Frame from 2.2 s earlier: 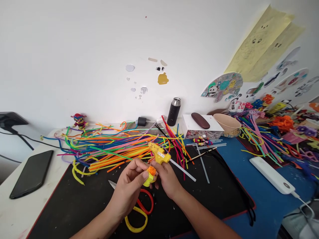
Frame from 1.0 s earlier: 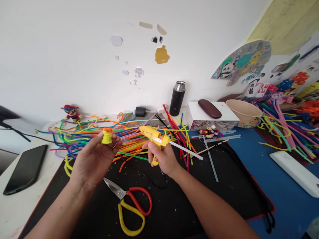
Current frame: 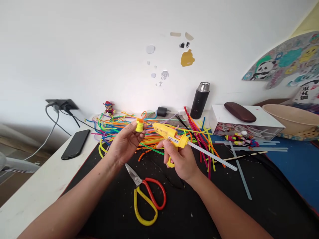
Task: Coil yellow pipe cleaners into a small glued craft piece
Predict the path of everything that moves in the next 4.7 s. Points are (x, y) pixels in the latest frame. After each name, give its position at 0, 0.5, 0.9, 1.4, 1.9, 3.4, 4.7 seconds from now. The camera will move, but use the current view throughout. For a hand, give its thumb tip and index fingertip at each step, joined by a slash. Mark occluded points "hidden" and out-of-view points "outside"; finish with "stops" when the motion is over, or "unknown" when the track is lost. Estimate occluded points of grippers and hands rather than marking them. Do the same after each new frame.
yellow and orange pipe cleaner coil: (140, 125) (144, 129) (145, 129) (143, 129) (159, 149) (136, 125) (144, 128)
yellow hot glue gun: (171, 137) (169, 139) (168, 139) (181, 128) (178, 129) (181, 129) (168, 139)
left hand: (137, 122)/(140, 121) (143, 126)/(145, 125) (144, 127)/(144, 125) (142, 125)/(142, 125) (157, 145)/(158, 143) (134, 121)/(135, 122) (143, 126)/(141, 125)
right hand: (165, 140)/(160, 153) (162, 142)/(158, 154) (161, 142)/(157, 156) (177, 128)/(162, 134) (175, 129)/(162, 131) (178, 128)/(165, 138) (163, 141)/(158, 156)

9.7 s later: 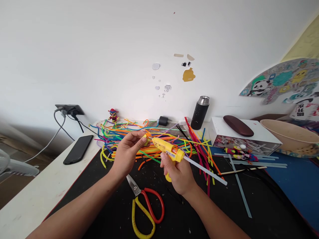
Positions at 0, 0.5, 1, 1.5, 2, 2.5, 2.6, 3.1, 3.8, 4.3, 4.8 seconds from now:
yellow and orange pipe cleaner coil: (147, 137) (146, 136) (132, 128) (126, 126) (131, 128) (135, 129) (136, 131) (139, 133) (157, 154) (156, 159) (157, 162)
yellow hot glue gun: (168, 150) (168, 150) (171, 147) (151, 167) (146, 172) (146, 175) (146, 175) (142, 182) (143, 185) stops
left hand: (147, 138)/(144, 136) (147, 138)/(144, 136) (132, 127)/(129, 126) (125, 124)/(123, 123) (130, 127)/(129, 126) (133, 130)/(132, 128) (135, 131)/(134, 129) (139, 133)/(138, 131) (158, 155)/(156, 153) (159, 161)/(156, 158) (160, 164)/(156, 161)
right hand: (162, 153)/(163, 169) (163, 152)/(161, 165) (165, 147)/(160, 159) (145, 163)/(142, 182) (139, 169)/(140, 184) (141, 177)/(147, 185) (141, 179)/(149, 186) (145, 173)/(159, 185) (163, 152)/(162, 153) (159, 158)/(158, 157) (159, 159)/(158, 162)

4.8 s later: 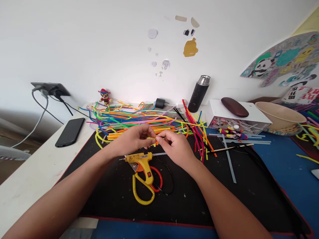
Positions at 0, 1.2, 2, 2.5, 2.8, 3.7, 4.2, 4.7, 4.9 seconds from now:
yellow and orange pipe cleaner coil: (155, 141) (156, 144) (153, 143) (153, 140) (153, 139) (154, 138) (154, 136) stops
left hand: (158, 142)/(154, 140) (158, 150)/(154, 146) (157, 143)/(153, 139) (158, 139)/(154, 136) (158, 137)/(154, 136) (158, 136)/(155, 133) (159, 134)/(156, 132) (157, 131)/(155, 130) (156, 132)/(155, 130)

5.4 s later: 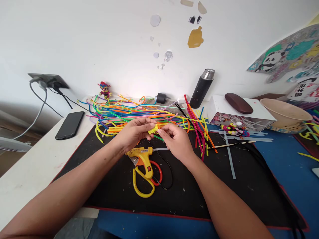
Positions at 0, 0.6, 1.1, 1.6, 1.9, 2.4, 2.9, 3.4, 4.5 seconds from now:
left hand: (157, 126)/(155, 124) (157, 126)/(156, 124) (157, 126)/(157, 126) (157, 124)/(158, 127) (159, 130)/(158, 127) (160, 131)/(157, 127) (159, 129)/(157, 128) (160, 131)/(159, 130) (155, 121)/(153, 125)

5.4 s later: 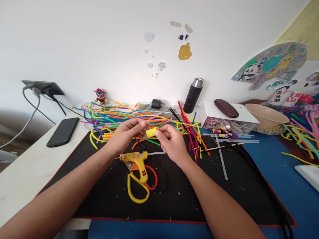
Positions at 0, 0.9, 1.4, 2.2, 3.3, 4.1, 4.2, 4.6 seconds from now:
yellow and orange pipe cleaner coil: (152, 132) (152, 132) (151, 133) (153, 131) (151, 132) (150, 129) (150, 129) (147, 126)
left hand: (147, 124)/(148, 128) (154, 136)/(155, 128) (154, 137)/(154, 132) (151, 129)/(143, 126) (153, 135)/(156, 131) (151, 132)/(152, 128) (151, 132)/(152, 128) (150, 130)/(149, 125)

